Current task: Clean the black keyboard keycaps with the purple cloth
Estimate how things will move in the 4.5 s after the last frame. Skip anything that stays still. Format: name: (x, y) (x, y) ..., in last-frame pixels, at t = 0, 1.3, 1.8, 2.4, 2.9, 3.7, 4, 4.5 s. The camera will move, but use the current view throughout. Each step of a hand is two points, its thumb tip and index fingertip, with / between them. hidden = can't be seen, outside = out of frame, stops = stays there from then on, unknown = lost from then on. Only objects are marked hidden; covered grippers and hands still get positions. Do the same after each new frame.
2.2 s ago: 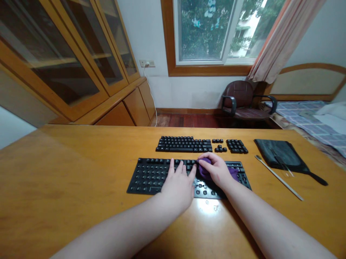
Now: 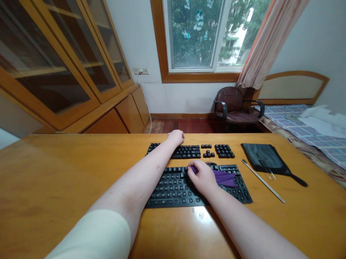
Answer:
purple cloth: (221, 178) (205, 177) (213, 179) (211, 178) (206, 178) stops
left hand: (184, 140)/(184, 139) (180, 174)/(182, 169) (180, 173)/(181, 168) (179, 172)/(179, 167) (181, 174)/(182, 169) (180, 173)/(183, 167) (182, 175)/(184, 171) (180, 173)/(180, 168)
right hand: (190, 168)/(188, 169) (193, 166)/(187, 165) (184, 176)/(182, 168) (182, 181)/(181, 168) (189, 164)/(189, 164) (183, 171)/(188, 168) (185, 168)/(189, 166) (183, 175)/(181, 169)

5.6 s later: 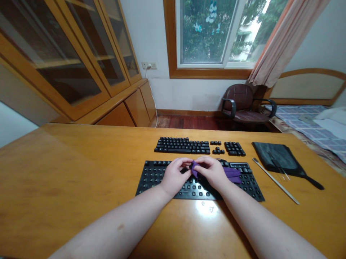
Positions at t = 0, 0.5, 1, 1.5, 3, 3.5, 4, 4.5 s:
left hand: (192, 170)/(192, 162) (192, 171)/(194, 163) (191, 167)/(192, 162) (193, 169)/(195, 163) (192, 168)/(194, 163) (190, 166)/(188, 156) (189, 166)/(190, 158) (191, 167)/(190, 163)
right hand: (194, 167)/(193, 164) (194, 167)/(195, 166) (196, 163)/(196, 163) (196, 164)/(195, 162) (195, 163)/(196, 163) (201, 158)/(201, 159) stops

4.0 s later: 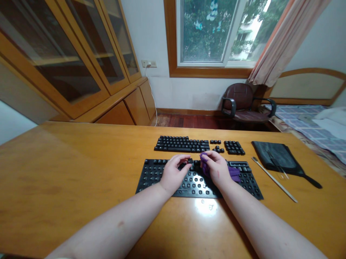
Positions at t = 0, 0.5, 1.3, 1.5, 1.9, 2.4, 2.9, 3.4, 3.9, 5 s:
left hand: (189, 165)/(190, 157) (191, 165)/(190, 161) (190, 171)/(188, 168) (189, 168)/(190, 167) (188, 168)/(190, 168) (188, 168)/(189, 169) (188, 169)/(189, 170) (187, 170)/(190, 169) (186, 169)/(189, 168) (186, 138)/(187, 138)

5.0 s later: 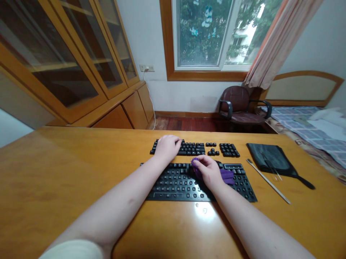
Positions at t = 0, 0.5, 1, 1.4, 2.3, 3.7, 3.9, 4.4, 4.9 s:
black keycap: hidden hidden hidden (183, 158) (185, 164) (186, 165) stops
left hand: (181, 142)/(181, 142) (185, 137)/(183, 137) (190, 136)/(191, 136) (185, 159)/(184, 154) (188, 166)/(186, 162) (187, 168)/(185, 162) stops
right hand: (194, 161)/(193, 162) (193, 162)/(192, 163) (193, 161)/(193, 162) (195, 158)/(198, 157) (190, 165)/(189, 163) (189, 168)/(187, 164) (190, 166)/(189, 165) stops

